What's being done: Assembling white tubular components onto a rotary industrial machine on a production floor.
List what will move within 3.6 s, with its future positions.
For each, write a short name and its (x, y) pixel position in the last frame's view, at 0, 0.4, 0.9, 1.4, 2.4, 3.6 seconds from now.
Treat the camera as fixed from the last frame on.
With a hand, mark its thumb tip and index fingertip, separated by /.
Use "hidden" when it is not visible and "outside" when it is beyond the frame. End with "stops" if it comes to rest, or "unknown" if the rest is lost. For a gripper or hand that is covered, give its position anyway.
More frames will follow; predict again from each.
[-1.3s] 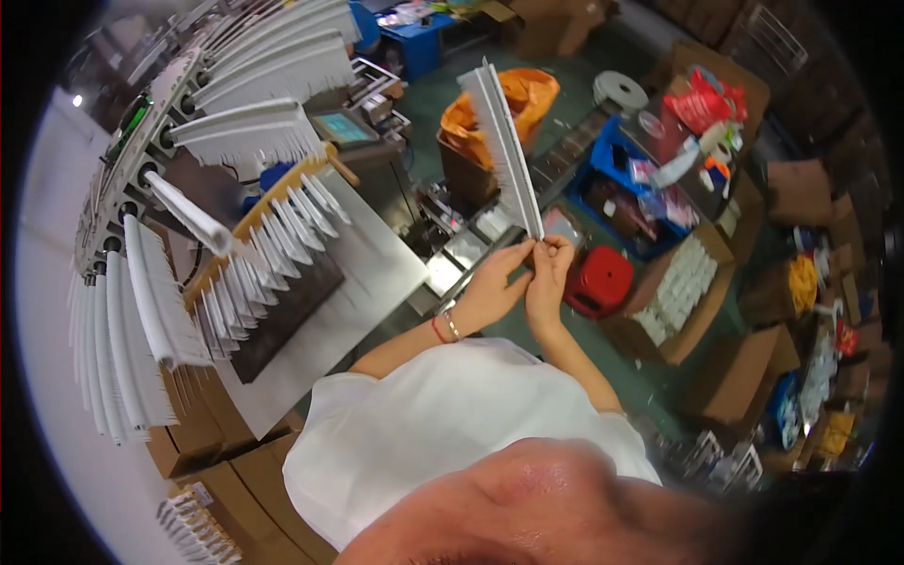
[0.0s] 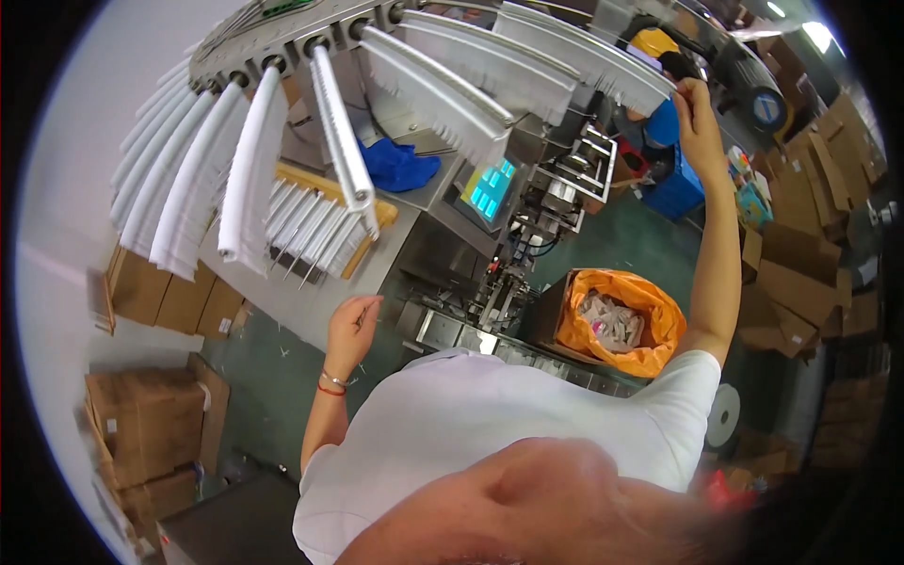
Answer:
white fringed strip of tubular components: (586, 56) (521, 32) (519, 34) (520, 28) (520, 28) hidden
thin metal carrier rod: (593, 44) (533, 21) (530, 22) (543, 26) (602, 217) hidden
left hand: (376, 306)/(378, 300) (375, 305)/(379, 298) (375, 303)/(378, 296) (372, 302)/(375, 297) (383, 311)/(385, 302) (282, 322)/(297, 344)
right hand: (675, 95)/(676, 90) (635, 53)/(636, 48) (623, 60)/(619, 55) (621, 60)/(619, 59) (667, 236)/(666, 235) (353, 269)/(348, 245)

